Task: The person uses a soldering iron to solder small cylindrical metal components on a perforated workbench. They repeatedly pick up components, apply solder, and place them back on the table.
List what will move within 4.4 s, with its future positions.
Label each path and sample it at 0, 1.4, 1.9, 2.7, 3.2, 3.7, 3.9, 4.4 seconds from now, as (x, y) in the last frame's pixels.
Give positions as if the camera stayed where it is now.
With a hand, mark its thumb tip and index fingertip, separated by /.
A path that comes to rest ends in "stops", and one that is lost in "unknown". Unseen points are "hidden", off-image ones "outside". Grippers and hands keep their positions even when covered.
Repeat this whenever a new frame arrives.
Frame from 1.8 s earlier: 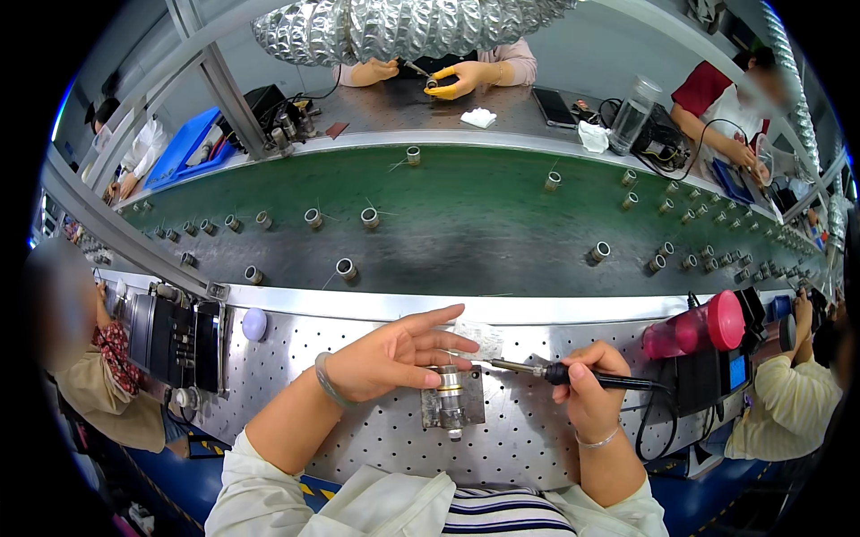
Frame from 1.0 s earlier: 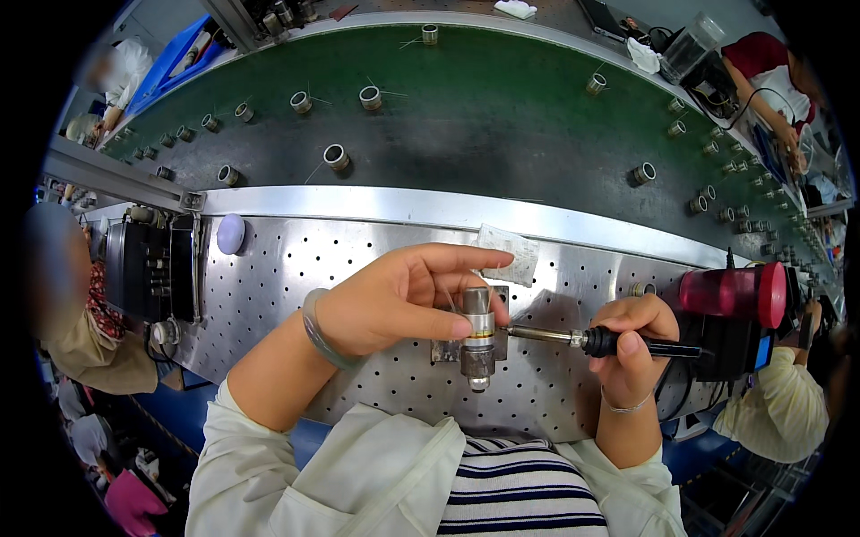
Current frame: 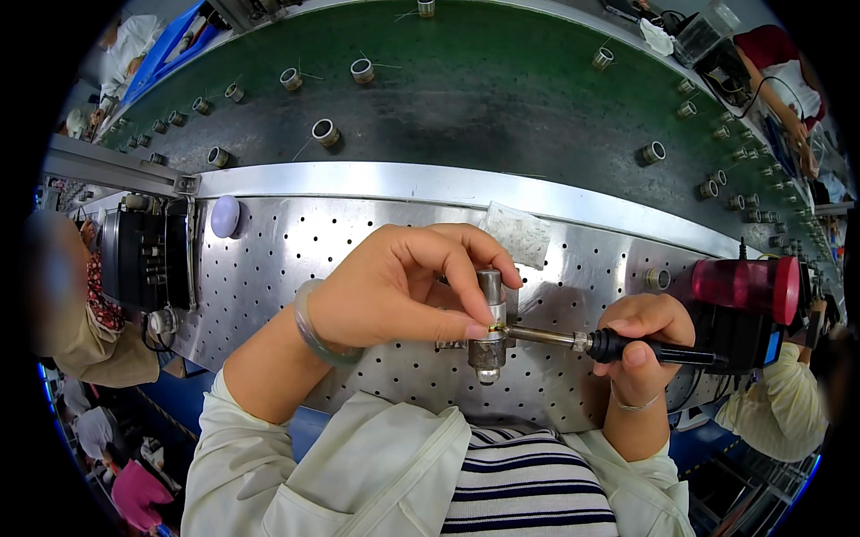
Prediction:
black soldering iron: (607, 346) (609, 345) (613, 339) (608, 341) (613, 342) (618, 336) (642, 323) (634, 314)
small metal cylindrical coil: (489, 320) (490, 319) (490, 320) (490, 320) (492, 319) (496, 317) (489, 269) (412, 67)
left hand: (476, 338)/(478, 320) (482, 336)/(520, 242) (476, 328)/(514, 243) (482, 329)/(516, 243) (490, 333)/(518, 243) (491, 331)/(525, 238) (477, 266)/(507, 188) (435, 77)/(419, 40)
right hand: (624, 350)/(624, 327) (620, 352)/(625, 330) (631, 346)/(630, 322) (620, 350)/(622, 324) (626, 352)/(628, 326) (639, 337)/(636, 320) (673, 316)/(654, 306) (658, 306)/(647, 304)

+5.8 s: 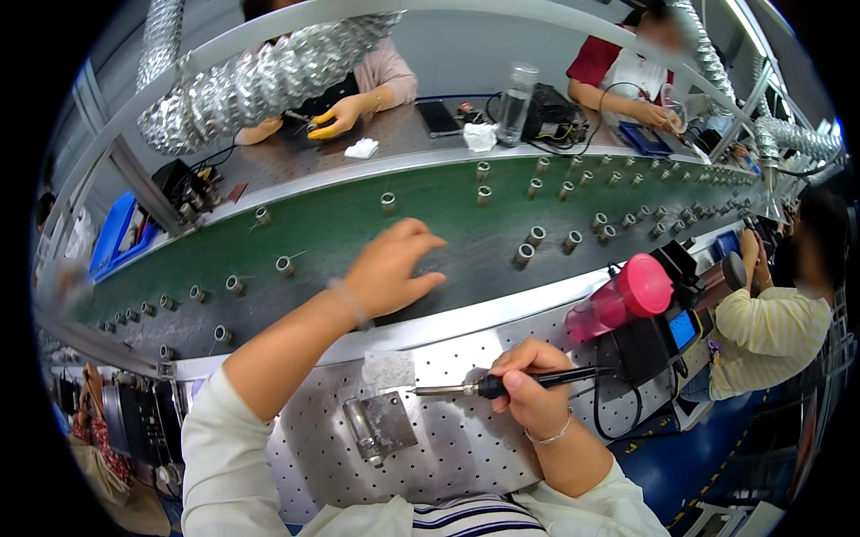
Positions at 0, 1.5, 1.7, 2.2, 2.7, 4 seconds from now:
black soldering iron: (493, 387) (507, 394) (490, 391) (467, 401) (453, 413) (450, 419)
small metal cylindrical coil: (536, 236) (407, 288) (336, 381) (344, 414) (348, 427) (342, 426)
left hand: (437, 280)/(442, 244) (404, 302)/(407, 278) (334, 384)/(342, 360) (350, 419)/(371, 363) (357, 432)/(368, 375) (360, 445)/(352, 433)
right hand: (504, 373)/(507, 375) (520, 387)/(517, 383) (503, 376)/(501, 378) (478, 389)/(477, 387) (463, 405)/(463, 398) (458, 421)/(460, 402)

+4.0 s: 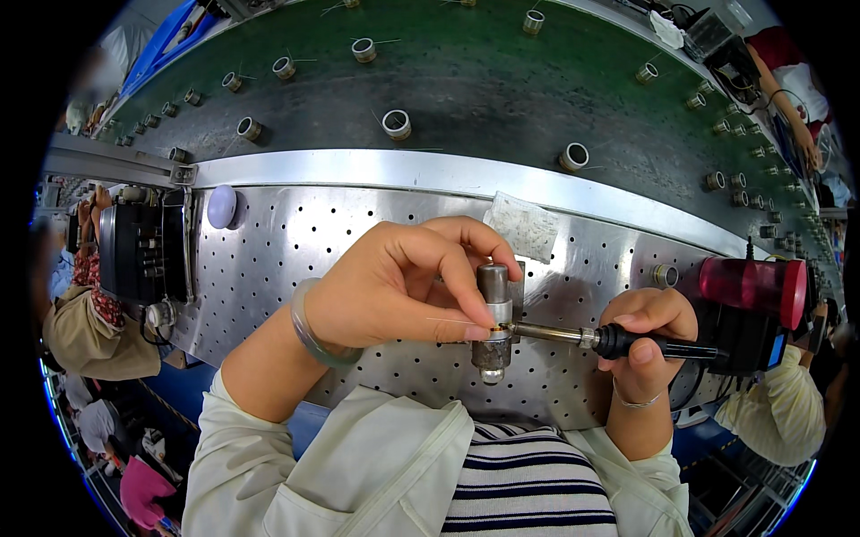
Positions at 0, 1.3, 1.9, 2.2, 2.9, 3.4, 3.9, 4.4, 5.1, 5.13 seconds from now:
black soldering iron: (613, 341) (626, 340) (614, 337) (620, 339) (617, 342) (624, 342) (644, 327) (647, 317) (629, 310) (625, 312)
small metal cylindrical coil: (496, 321) (495, 320) (494, 318) (495, 318) (501, 317) (502, 315) (503, 313) (418, 52) (389, 50) (389, 50)
small metal cylindrical coil: (715, 181) (715, 181) (715, 181) (715, 181) (715, 181) (715, 181) (715, 181) (715, 181) (677, 162) (673, 160)
left hand: (477, 342)/(477, 322) (479, 329)/(518, 225) (475, 327)/(510, 228) (483, 329)/(515, 222) (490, 327)/(518, 222) (499, 324)/(513, 220) (496, 322)/(527, 221) (429, 72)/(429, 50) (676, 171)/(693, 145) (677, 173)/(692, 149)
right hand: (630, 351)/(630, 322) (650, 343)/(645, 320) (633, 348)/(633, 319) (638, 348)/(637, 319) (629, 353)/(634, 326) (637, 354)/(643, 324) (668, 330)/(658, 312) (675, 311)/(660, 302) (636, 313)/(642, 306) (634, 315)/(640, 307)

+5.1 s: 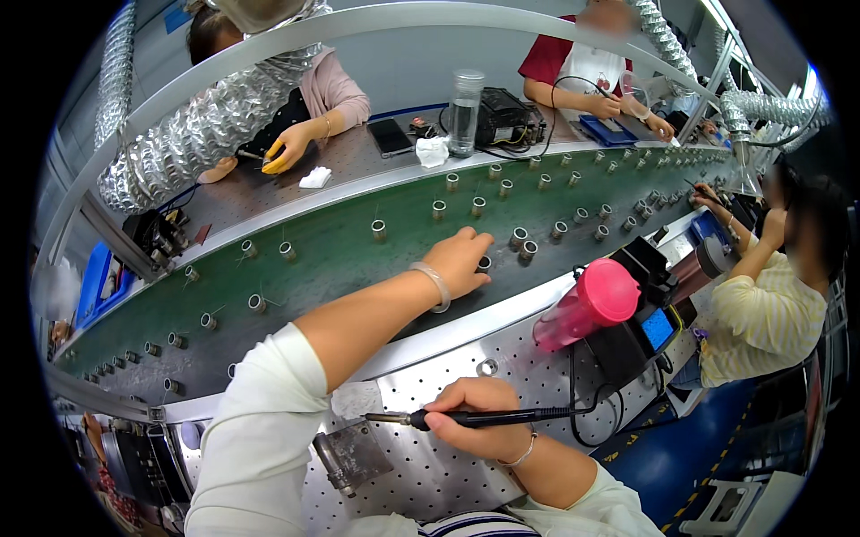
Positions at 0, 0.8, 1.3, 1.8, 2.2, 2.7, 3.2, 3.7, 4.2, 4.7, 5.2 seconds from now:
black soldering iron: (425, 420) (430, 431) (442, 422) (437, 417) (433, 432) (423, 440) (420, 441) (419, 441) (421, 442) (420, 445) (432, 433)
small metal cylindrical coil: (482, 264) (451, 306) stops
small metal cylindrical coil: (517, 238) (422, 320) (331, 394) (331, 456) (334, 455) (330, 453) (325, 453) (326, 453) stops
left hand: (482, 276)/(486, 248) (504, 254)/(513, 239) (333, 395)/(343, 376) (325, 456)/(346, 389) (332, 458)/(344, 394) (340, 454)/(353, 421) (339, 466)/(332, 456) (339, 470)/(331, 457) (340, 469)/(333, 456) (338, 457)/(352, 411) (339, 464)/(353, 403)
right hand: (432, 419)/(438, 411) (427, 432)/(441, 424) (441, 423)/(448, 415) (443, 405)/(448, 404) (439, 422)/(440, 417) (429, 435)/(432, 423) (426, 440)/(428, 424) (426, 444)/(429, 423) (426, 445)/(429, 425) (426, 449)/(427, 428) (439, 429)/(440, 416)

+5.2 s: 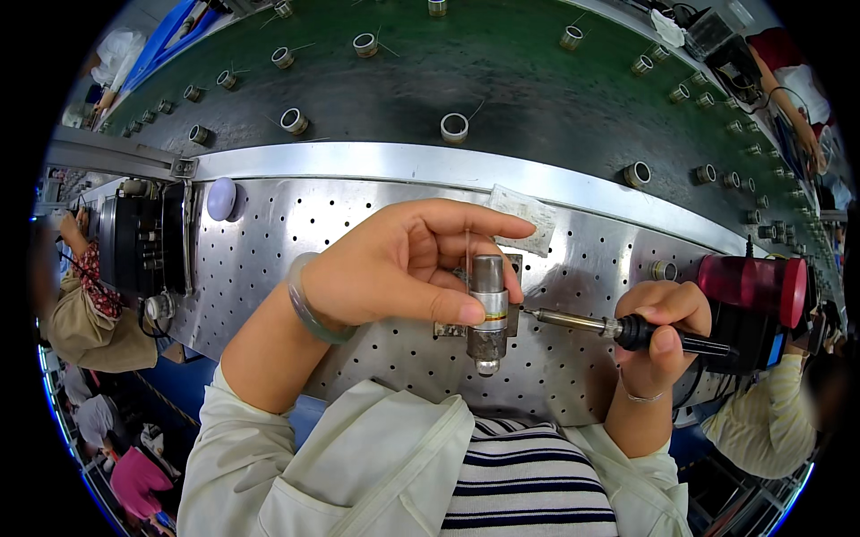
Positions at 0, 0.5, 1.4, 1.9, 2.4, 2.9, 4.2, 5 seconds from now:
black soldering iron: (633, 332) (615, 330) (613, 333) (619, 334) (611, 340) (647, 319) (663, 302) (644, 262)
small metal cylindrical coil: (489, 309) (491, 308) (492, 308) (493, 308) (494, 308) (488, 294) (399, 50) (399, 50)
left hand: (479, 325)/(526, 230) (479, 318)/(515, 233) (480, 316)/(516, 228) (485, 319)/(518, 225) (488, 321)/(519, 223) (480, 296)/(519, 207) (397, 212)/(399, 202) (398, 174)/(387, 206)
right hand: (655, 335)/(649, 314) (634, 338)/(631, 312) (628, 341)/(630, 314) (635, 348)/(636, 315) (623, 353)/(632, 323) (677, 316)/(663, 304) (695, 300)/(678, 296) (670, 252)/(658, 270)

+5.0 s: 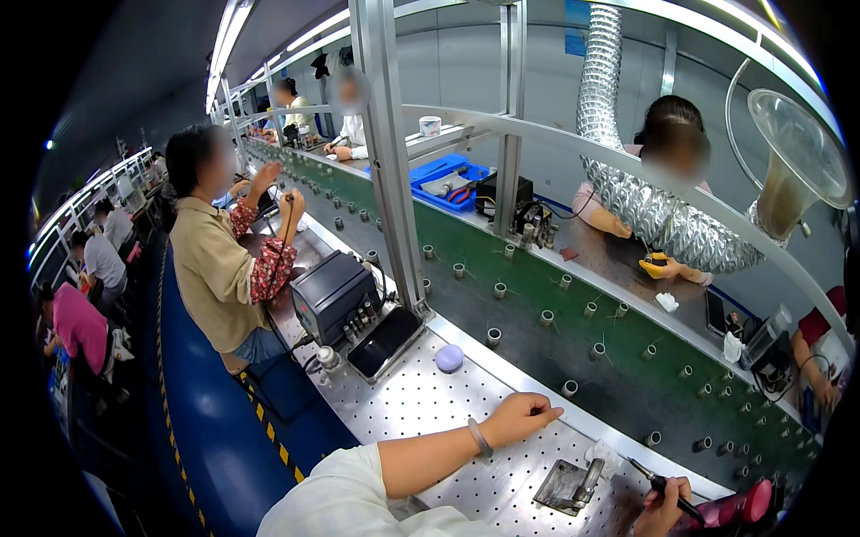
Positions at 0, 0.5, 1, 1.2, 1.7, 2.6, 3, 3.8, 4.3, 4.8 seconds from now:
black soldering iron: (660, 485) (666, 487) (669, 485) (673, 488) (680, 477) (676, 468) (679, 473) (667, 474) (662, 481) (659, 481)
left hand: (561, 411)/(540, 424) (556, 410)/(540, 422) (557, 407)/(544, 420) (556, 405)/(544, 418) (561, 394)/(549, 408) (561, 393)/(548, 404) (559, 398)/(546, 408) (555, 404)/(543, 413) (547, 410)/(540, 411) (542, 415)/(536, 417)
right hand: (675, 480)/(666, 489) (681, 483)/(674, 489) (685, 479)/(677, 488) (687, 481)/(679, 490) (695, 472)/(686, 479) (687, 464)/(681, 469) (692, 468)/(683, 475) (682, 469)/(674, 482) (675, 475)/(668, 486) (671, 477)/(665, 487)

